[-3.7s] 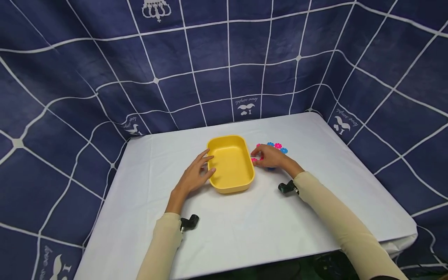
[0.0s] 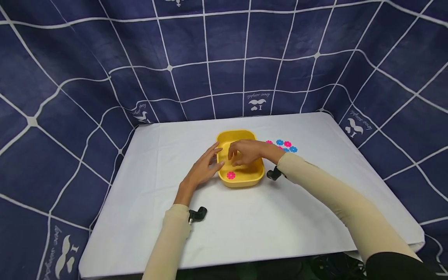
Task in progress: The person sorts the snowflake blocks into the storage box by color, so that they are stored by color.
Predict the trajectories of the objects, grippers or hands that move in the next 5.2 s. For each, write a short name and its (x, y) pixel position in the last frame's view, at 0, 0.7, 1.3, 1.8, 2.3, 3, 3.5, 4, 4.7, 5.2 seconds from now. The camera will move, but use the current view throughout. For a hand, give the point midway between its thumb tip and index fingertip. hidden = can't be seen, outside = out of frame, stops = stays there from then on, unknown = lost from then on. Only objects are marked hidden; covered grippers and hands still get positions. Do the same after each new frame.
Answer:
pink snowflake block: (276, 158) (276, 158) (276, 158) (276, 158) (276, 156) (269, 157) (265, 158) (267, 157) (271, 149) (260, 147)
right hand: (229, 164) (254, 149) (273, 152) (275, 156) (274, 157) (262, 150) (263, 157) (264, 158) (269, 150) (258, 148)

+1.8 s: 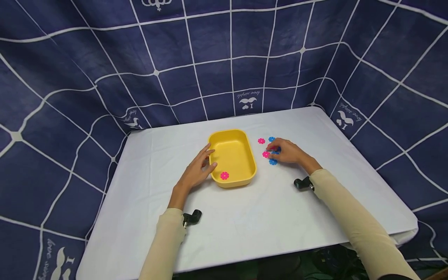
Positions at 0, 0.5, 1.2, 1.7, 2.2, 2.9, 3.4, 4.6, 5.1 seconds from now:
pink snowflake block: (266, 154) (266, 154) (260, 155) (255, 157) (258, 156) (260, 147) (249, 146) (227, 150) (221, 154)
right hand: (267, 154) (266, 155) (253, 149) (254, 156) (255, 157) (260, 148) (247, 147) (225, 152) (219, 155)

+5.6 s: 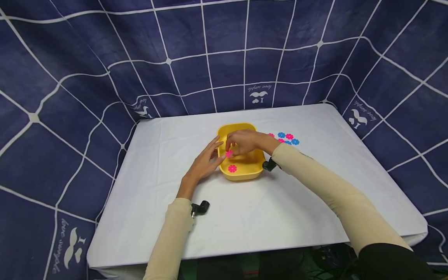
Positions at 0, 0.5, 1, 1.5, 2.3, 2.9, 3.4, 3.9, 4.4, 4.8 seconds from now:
right hand: (226, 156) (229, 160) (229, 162) (229, 161) (234, 149) (258, 141) (274, 137) (281, 138) (281, 142) (281, 143)

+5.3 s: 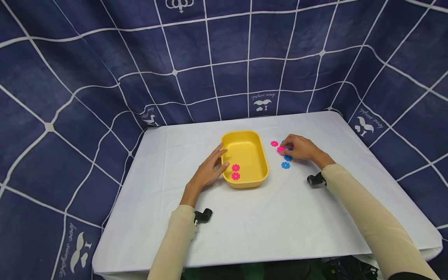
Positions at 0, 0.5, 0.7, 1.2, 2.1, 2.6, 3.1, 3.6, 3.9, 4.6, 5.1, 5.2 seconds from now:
pink snowflake block: (281, 150) (274, 146) (271, 146) (263, 144) (243, 147) (237, 148) (233, 149) (233, 155) (233, 158) stops
right hand: (281, 151) (274, 148) (271, 147) (262, 145) (241, 149) (234, 149) (231, 150) (231, 156) (231, 159) (231, 161) (230, 158) (230, 155)

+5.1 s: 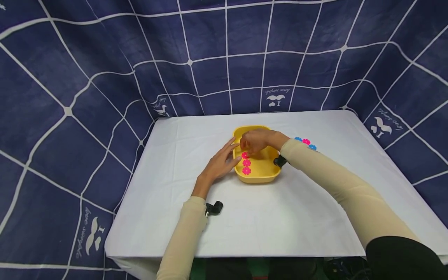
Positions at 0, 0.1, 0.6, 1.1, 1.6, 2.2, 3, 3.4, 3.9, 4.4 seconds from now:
right hand: (243, 153) (243, 150) (249, 142) (268, 139) (285, 136) (289, 138) (288, 142) (289, 144) (286, 144) (281, 141)

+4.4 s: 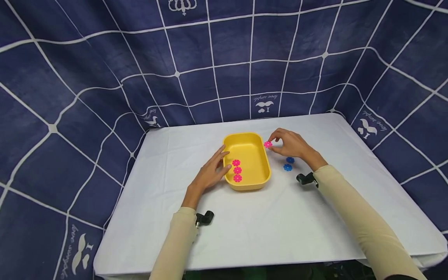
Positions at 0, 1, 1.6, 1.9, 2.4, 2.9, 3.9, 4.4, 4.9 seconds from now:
pink snowflake block: (268, 145) (243, 145) (232, 148) (231, 149) (233, 153) (234, 156) stops
right hand: (269, 146) (241, 146) (232, 148) (230, 150) (231, 153) (233, 156) (235, 142) (259, 143) (287, 136)

